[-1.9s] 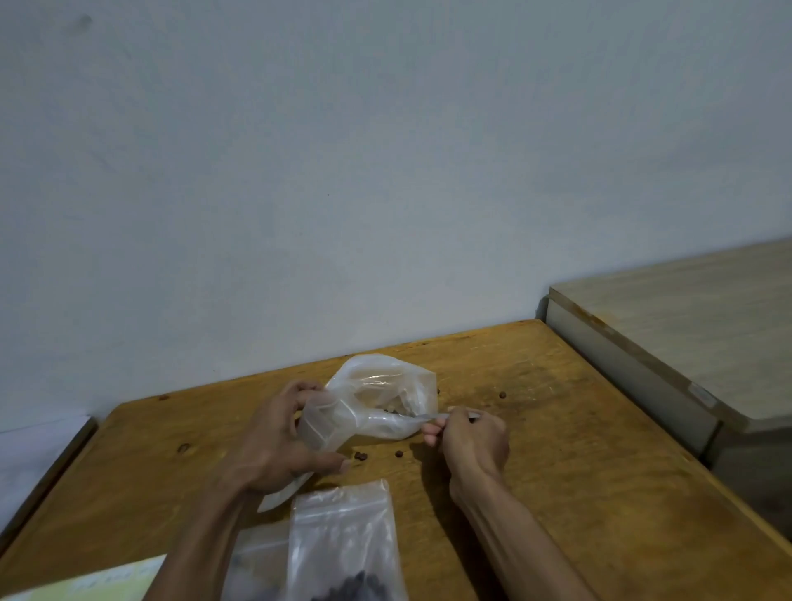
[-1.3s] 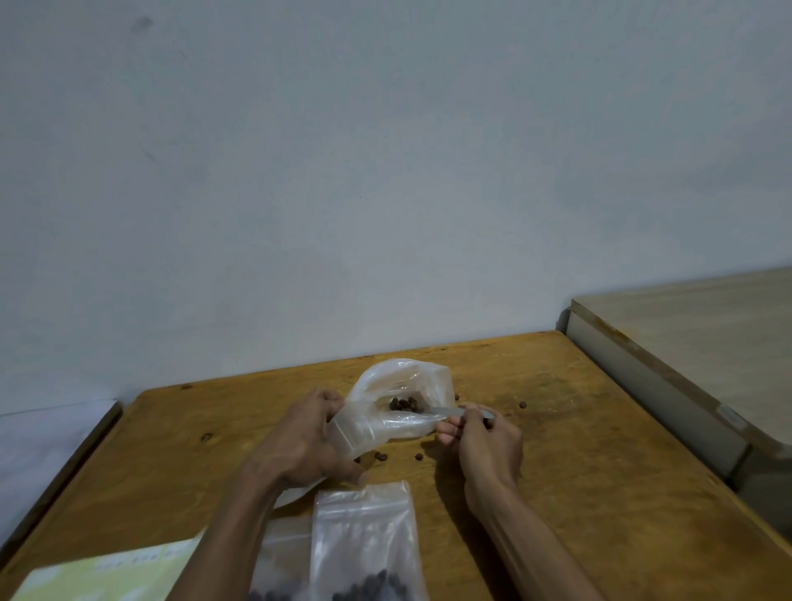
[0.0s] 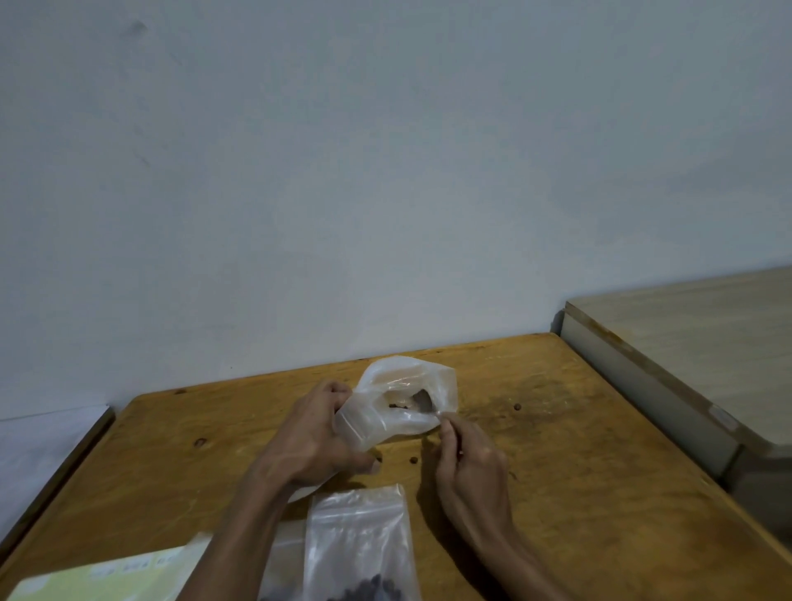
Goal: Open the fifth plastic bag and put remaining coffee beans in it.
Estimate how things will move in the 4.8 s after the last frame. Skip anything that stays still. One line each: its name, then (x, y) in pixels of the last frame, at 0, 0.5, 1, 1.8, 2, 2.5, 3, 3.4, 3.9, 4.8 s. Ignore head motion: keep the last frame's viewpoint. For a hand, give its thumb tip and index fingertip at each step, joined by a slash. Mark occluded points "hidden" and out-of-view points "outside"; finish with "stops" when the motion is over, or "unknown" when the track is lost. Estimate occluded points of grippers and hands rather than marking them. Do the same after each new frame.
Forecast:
metal spoon: (432, 410) (409, 427) (422, 424) (432, 414) (439, 422) (433, 425) (431, 422) (426, 433) (417, 435) (408, 416)
crumpled white plastic bag: (406, 394) (399, 399) (400, 403) (401, 396) (404, 394) (405, 397) (394, 406) (395, 407) (389, 411) (381, 405)
clear zip bag of coffee beans: (351, 434) (342, 433) (344, 434) (350, 430) (351, 420) (347, 418) (328, 438) (338, 413) (322, 434) (314, 447)
left hand: (379, 470)/(359, 393) (364, 472)/(342, 404) (370, 471)/(343, 401) (382, 467)/(357, 404) (384, 458)/(356, 384) (375, 466)/(354, 386) (348, 479)/(337, 405) (353, 455)/(350, 389) (332, 468)/(346, 414) (332, 488)/(326, 418)
right hand: (447, 426)/(436, 414) (418, 463)/(407, 439) (435, 450)/(422, 431) (452, 416)/(437, 415) (465, 422)/(452, 414) (455, 429)/(445, 419) (456, 410)/(440, 412) (449, 425)/(439, 422) (439, 432)/(431, 423) (435, 415)/(429, 410)

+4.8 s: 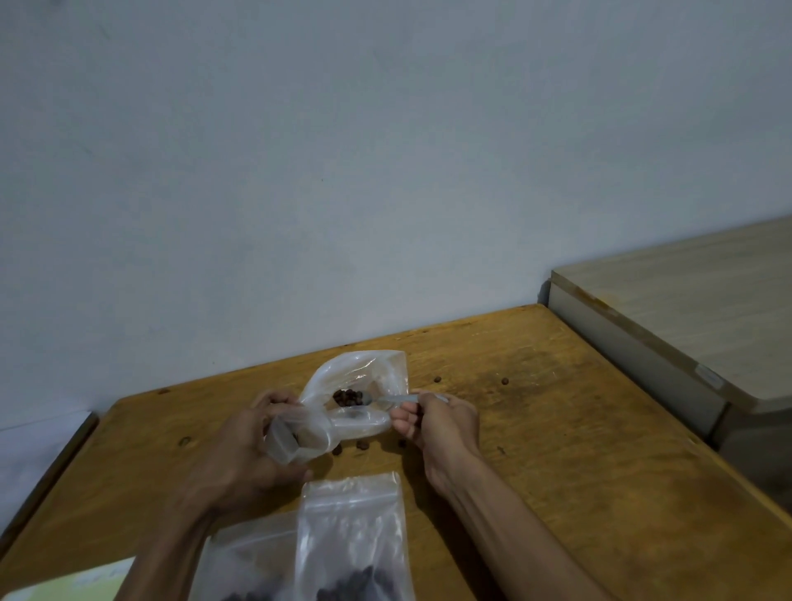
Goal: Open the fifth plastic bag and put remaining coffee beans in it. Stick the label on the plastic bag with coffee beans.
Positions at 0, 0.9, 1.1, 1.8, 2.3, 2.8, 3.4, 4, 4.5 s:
metal spoon: (390, 399) (402, 385) (402, 369) (455, 336) (454, 362) stops
crumpled white plastic bag: (359, 390) (344, 358) (348, 353) stops
clear zip bag of coffee beans: (295, 439) (293, 392) (299, 383) (282, 376) (288, 375) (276, 394) (244, 491) outside outside
left hand: (316, 477)/(305, 408) (324, 419)/(294, 371) (326, 406)/(294, 349) (322, 389)/(266, 342) (331, 384)/(269, 335) (323, 402)/(267, 346) (224, 450)/(234, 433) outside/(11, 571) outside
right hand: (419, 396)/(412, 392) (433, 378)/(424, 375) (437, 358)/(425, 358) (466, 334)/(457, 328) (458, 371)/(464, 377) (280, 384)/(291, 384) (252, 434)/(257, 430) (56, 523)/(67, 533) outside

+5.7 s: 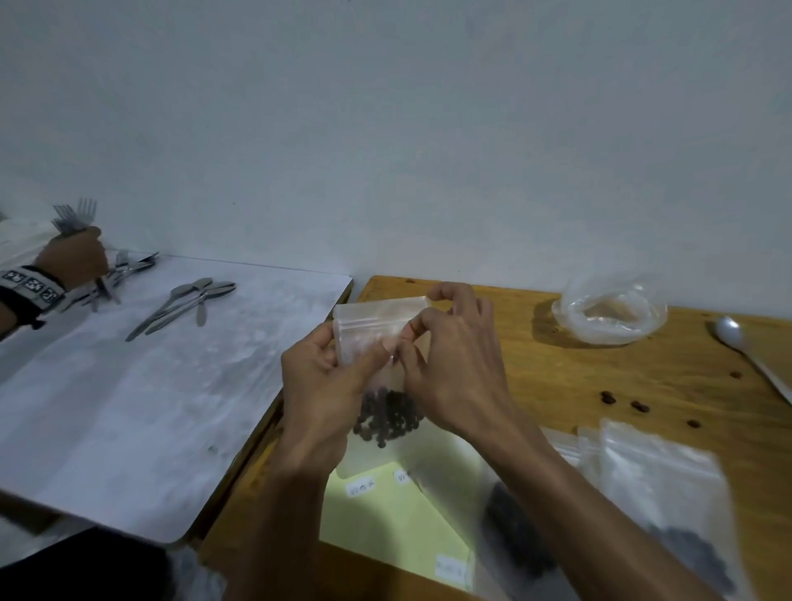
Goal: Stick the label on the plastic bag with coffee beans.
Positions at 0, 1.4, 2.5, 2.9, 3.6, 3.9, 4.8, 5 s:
clear zip bag of coffee beans: (381, 384) (410, 301) (424, 301) stops
clear zip bag of coffee beans: (501, 514) (501, 514) (482, 406) (386, 359) (347, 373) (366, 386) (409, 391) (398, 370)
small white label: (391, 346) (415, 285) stops
small white label: hidden hidden hidden (408, 438) (408, 438) (410, 363) (403, 344) (399, 326)
left hand: (390, 342)/(376, 323) (402, 325)/(387, 297) (452, 360)/(433, 345) (351, 299)/(354, 307) (302, 310)/(303, 328) (326, 310)/(328, 337) (403, 345)/(379, 317) (397, 327)/(362, 298)
right hand: (399, 337)/(403, 341) (421, 311)/(427, 309) (497, 338)/(499, 324) (442, 321)/(446, 319) (422, 424)/(425, 442) (420, 349)/(430, 350) (413, 332)/(450, 324) (418, 369)/(423, 353)

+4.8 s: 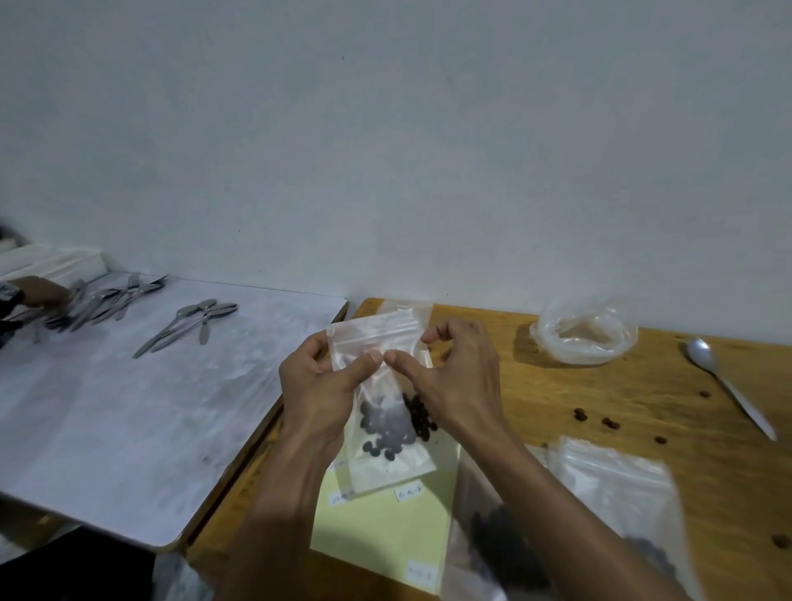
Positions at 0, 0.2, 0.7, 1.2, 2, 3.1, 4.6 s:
clear zip bag of coffee beans: (386, 403) (377, 384) (459, 323) (461, 331) (468, 332) stops
clear zip bag of coffee beans: (625, 520) (625, 520) hidden hidden (693, 571) (349, 393) (423, 412)
small white label: (382, 359) (380, 343) (464, 299) (462, 313) stops
small white label: (410, 491) (410, 491) (410, 491) (410, 491) (410, 491) (410, 489) (417, 374)
left hand: (382, 360)/(361, 335) (378, 344)/(347, 317) (458, 341)/(436, 303) (457, 334)/(441, 306) (589, 458)/(562, 453) (321, 330)/(329, 348) (416, 369)/(405, 355)
right hand: (390, 348)/(424, 341) (395, 382)/(400, 367) (467, 325)/(482, 310) (472, 333)/(483, 317) (602, 476)/(596, 435) (410, 469)/(428, 478) (423, 371)/(448, 366)

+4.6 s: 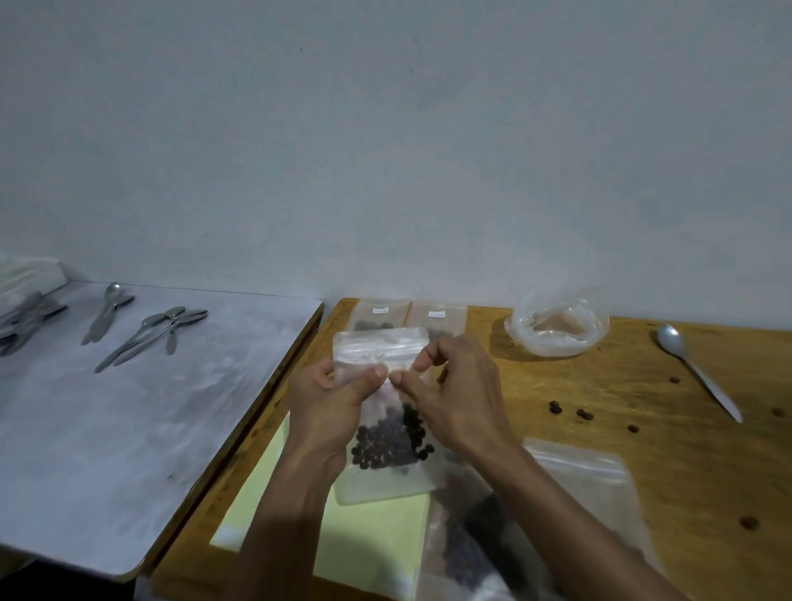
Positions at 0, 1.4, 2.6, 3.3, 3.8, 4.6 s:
clear zip bag of coffee beans: (387, 418) (410, 319) hidden (396, 322) stops
clear zip bag of coffee beans: (476, 539) (476, 539) (410, 371) (325, 376) (378, 406) (381, 413)
small white label: (389, 375) (410, 302) hidden (406, 310) stops
small white label: hidden hidden hidden (359, 487) (368, 360) (378, 367)
left hand: (387, 371)/(376, 357) (418, 341)/(403, 319) (392, 332)/(397, 335) (296, 332)/(302, 337) (355, 346)/(365, 340) (371, 362)/(365, 338)
right hand: (392, 372)/(418, 366) (443, 345)/(450, 333) (451, 326)/(457, 318) (369, 469)/(369, 481) (375, 357)/(391, 351) (385, 355)/(411, 342)

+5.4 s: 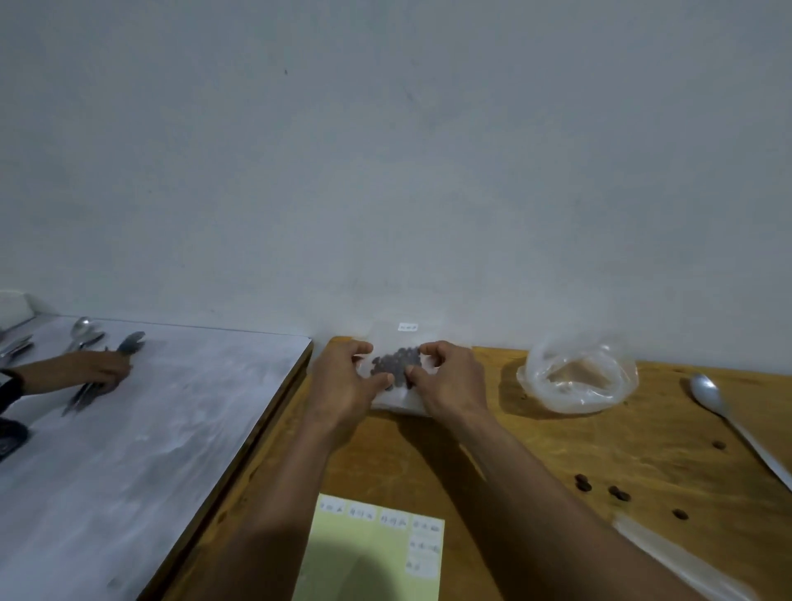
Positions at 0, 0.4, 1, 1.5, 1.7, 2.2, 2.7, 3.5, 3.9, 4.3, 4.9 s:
clear zip bag of coffee beans: (687, 570) (687, 570) (687, 570) outside outside (427, 492) (262, 467) (274, 499) (345, 514) (354, 496) (411, 382)
small white label: (407, 327) (409, 341) (410, 343) (410, 343) (410, 343) (410, 343) (410, 343) (410, 343) (410, 343) (410, 343) hidden
small white label: (291, 575) (291, 575) (291, 575) (291, 575) (291, 575) (291, 575) (291, 575) (272, 480) (336, 460) (358, 443) (416, 344)
left hand: (394, 374)/(370, 344) (391, 371)/(373, 348) (595, 505)/(564, 459) (638, 543)/(617, 509) (625, 488)/(622, 482) (394, 415)/(405, 420) (209, 395)/(227, 402) (232, 414)/(250, 435) (326, 427)/(331, 420) (352, 438)/(332, 410) (411, 406)/(381, 367)
right hand: (406, 359)/(420, 342) (410, 371)/(424, 353) (616, 513)/(619, 471) (670, 566)/(694, 539) (667, 508)/(685, 466) (471, 423)/(472, 417) (299, 554)/(309, 542) (286, 461)/(296, 456) (340, 438)/(352, 419) (364, 448)/(390, 443) (427, 382)/(438, 362)

